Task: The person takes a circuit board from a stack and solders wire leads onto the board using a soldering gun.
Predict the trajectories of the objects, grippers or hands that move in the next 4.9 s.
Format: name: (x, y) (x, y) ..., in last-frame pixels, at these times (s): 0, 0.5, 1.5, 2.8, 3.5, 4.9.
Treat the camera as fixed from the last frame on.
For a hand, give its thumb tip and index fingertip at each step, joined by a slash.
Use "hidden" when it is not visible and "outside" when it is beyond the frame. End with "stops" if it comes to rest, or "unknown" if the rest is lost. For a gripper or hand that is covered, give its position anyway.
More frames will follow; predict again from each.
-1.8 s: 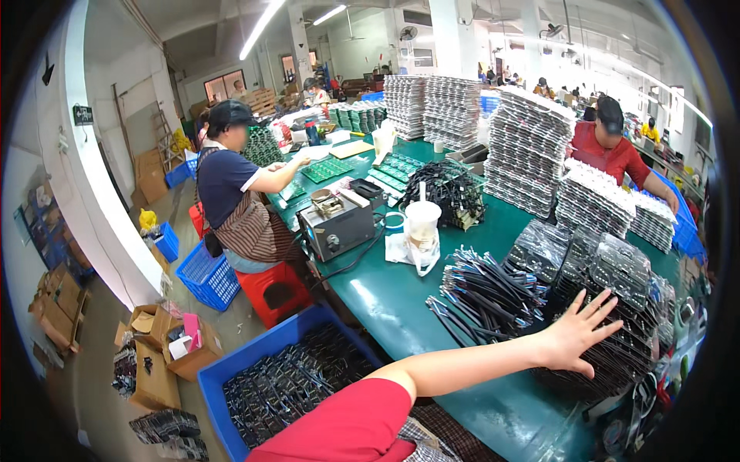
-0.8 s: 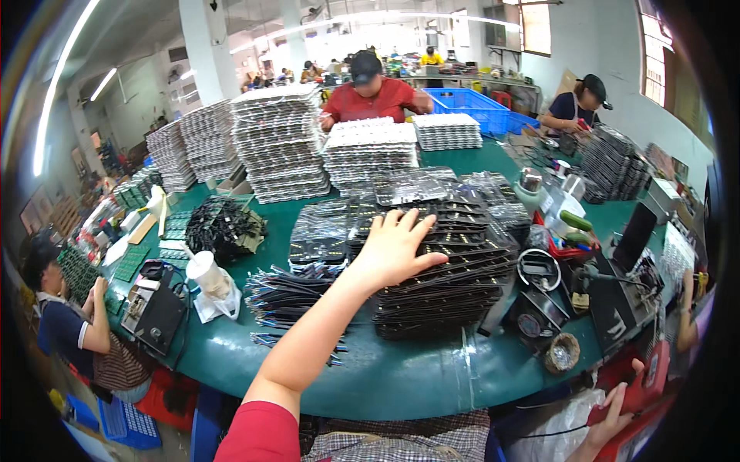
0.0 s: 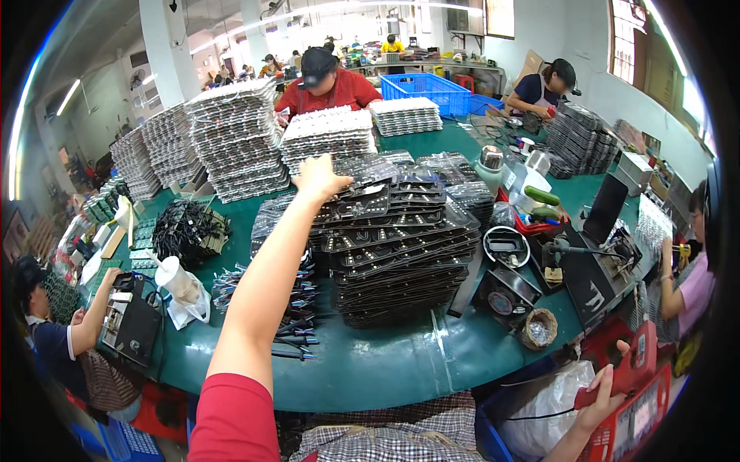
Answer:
black circuit board panels: (358, 176) (348, 188) (338, 190) (295, 177) (391, 319) (440, 354)
red soldering gun: (634, 367) (632, 365) (629, 363) (632, 360) (544, 359) (510, 358)
left hand: (348, 181)/(328, 163) (336, 188)/(315, 168) (312, 190)/(293, 164) (273, 213)/(261, 183) (382, 374)/(366, 346) (415, 379)/(403, 362)
right hand: (612, 366)/(625, 347) (609, 370)/(623, 351) (608, 366)/(623, 347) (608, 365)/(622, 345) (504, 365)/(566, 344) (461, 370)/(492, 342)

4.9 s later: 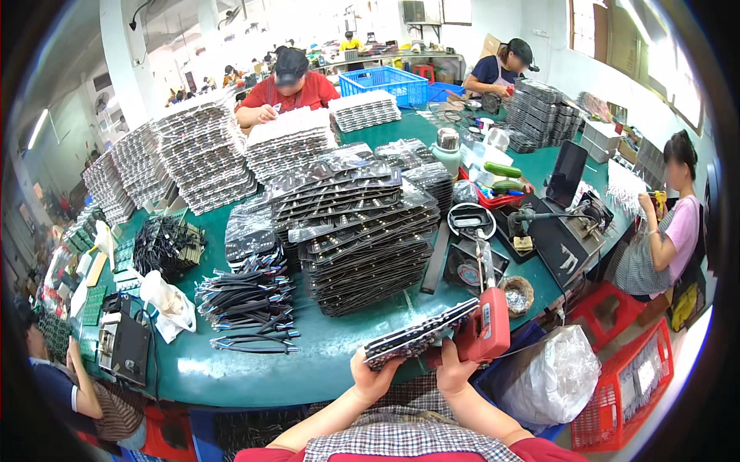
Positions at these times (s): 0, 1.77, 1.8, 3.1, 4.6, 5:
black circuit board panels: (421, 331) (407, 345) stops
red soldering gun: (488, 326) (557, 363) (557, 362) (548, 368) (498, 419) (487, 419)
left hand: (399, 357)/(384, 341) (384, 353)/(371, 321) (387, 357)/(377, 321) (416, 406)/(421, 367) (379, 408)/(385, 394) (377, 409)/(382, 395)
right hand: (442, 343)/(468, 312) (519, 367)/(548, 340) (520, 368)/(548, 340) (513, 374)/(546, 345) (472, 453)/(486, 404) (463, 448)/(464, 424)

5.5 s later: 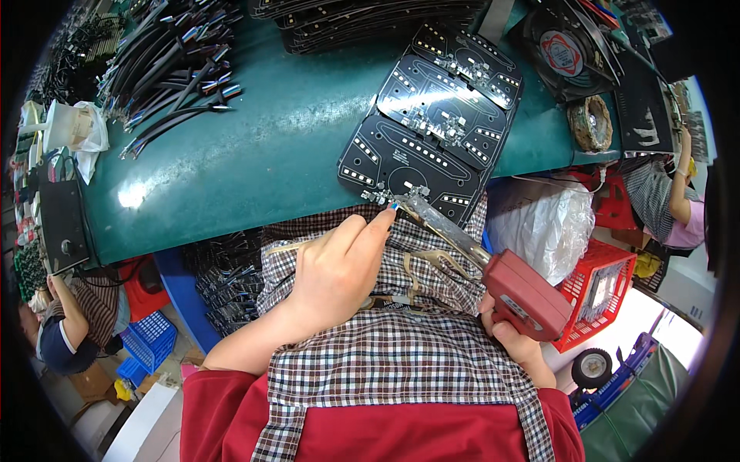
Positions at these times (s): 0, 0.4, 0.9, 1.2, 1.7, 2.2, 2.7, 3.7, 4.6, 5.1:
red soldering gun: (521, 293) (522, 291) (529, 291) (525, 292) (528, 296) (526, 298) (519, 297) (514, 305) (520, 209) (517, 213)
left hand: (378, 236)/(389, 212) (378, 236)/(389, 209) (363, 250)/(386, 207) (364, 243)/(391, 212) (380, 244)/(386, 216) (380, 236)/(394, 222) (381, 236)/(395, 221) (379, 239)/(396, 217) (377, 232)/(388, 218) (381, 232)/(395, 217)
right hand: (485, 330)/(481, 296) (484, 322)/(486, 284) (497, 329)/(490, 288) (499, 326)/(490, 286) (494, 335)/(495, 278) (492, 329)/(486, 295) (485, 330)/(487, 283) (472, 328)/(485, 284) (500, 243)/(504, 190) (491, 247)/(500, 198)

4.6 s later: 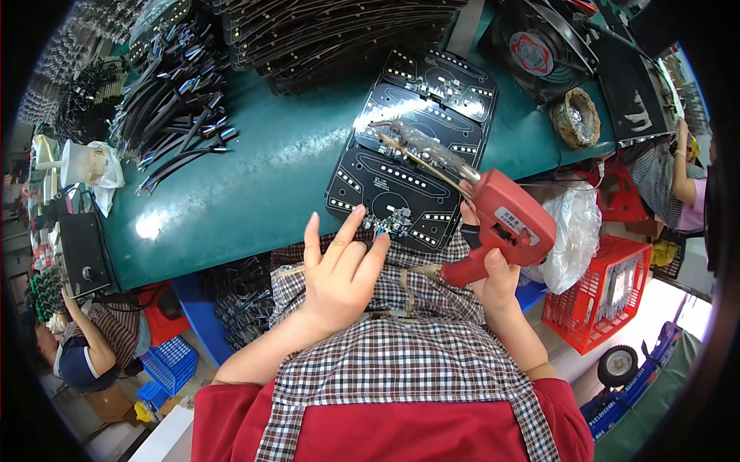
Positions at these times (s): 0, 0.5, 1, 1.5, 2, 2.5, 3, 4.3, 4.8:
red soldering gun: (506, 217) (506, 221) (527, 305) (517, 301) (506, 310) (544, 288) (547, 273) (537, 245) (526, 259)
black sleeved wire lead: (379, 233) (380, 235) (377, 232) (380, 232) (380, 231) (387, 231) (347, 289) hidden hidden
black sleeved wire lead: hidden hidden hidden hidden hidden hidden (210, 144) (392, 174) (390, 174)
left hand: (370, 252)/(379, 238) (374, 251)/(385, 236) (371, 261)/(384, 232) (375, 261)/(383, 235) (375, 254)/(384, 236) (382, 258)/(384, 238) (212, 156)/(208, 150) (395, 199)/(398, 173) (397, 196)/(398, 173)
right hand: (486, 253)/(492, 201) (481, 257)/(489, 208) (489, 333)/(486, 308) (484, 331)/(485, 286) (471, 331)/(484, 284) (516, 322)/(512, 266) (527, 302)/(523, 252) (518, 281)/(506, 234) (490, 288)/(504, 233)

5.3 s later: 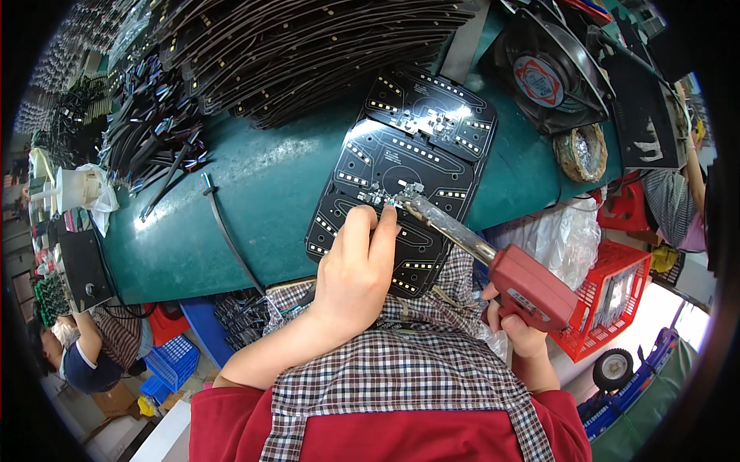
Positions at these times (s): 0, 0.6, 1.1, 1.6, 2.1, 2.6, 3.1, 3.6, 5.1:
red soldering gun: (530, 286) (526, 286) (521, 289) (526, 288) (516, 294) (531, 297) (525, 293) (518, 299) (526, 300)
right hand: (498, 327)/(499, 261) (493, 327)/(496, 263) (487, 322)/(498, 263) (493, 326)/(496, 266) (481, 323)/(493, 267) (496, 335)/(501, 271) (491, 330)/(496, 269) (480, 331)/(496, 271) (498, 336)/(494, 283)

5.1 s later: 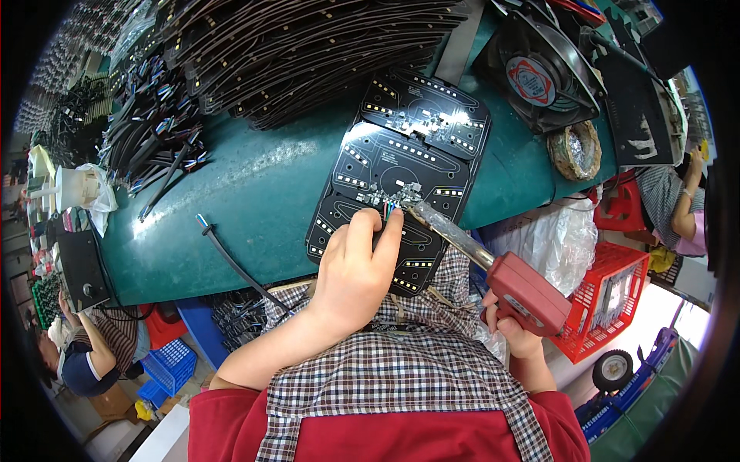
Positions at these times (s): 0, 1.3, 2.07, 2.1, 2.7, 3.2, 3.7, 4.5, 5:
red soldering gun: (525, 292) (558, 282) (570, 270) (572, 268) (561, 229) (551, 218) (547, 218) (550, 223) (553, 228)
black sleeved wire lead: (384, 217) (371, 268) (371, 268) (371, 268) hidden hidden hidden hidden hidden
black sleeved wire lead: (239, 273) (239, 273) (285, 165) (315, 179) (414, 143) stops
left hand: (382, 240)/(395, 216) (233, 230)/(221, 215) (260, 187)/(258, 156) (325, 186)/(327, 155) (407, 176)/(416, 149) (411, 174)/(416, 146) unknown
right hand: (498, 328)/(493, 277) (537, 313)/(541, 259) (547, 299)/(552, 244) (549, 298)/(553, 243) (542, 263)/(531, 209) (531, 251)/(518, 205) (523, 254)/(517, 228) (524, 263)/(519, 225) (524, 268)/(522, 208)

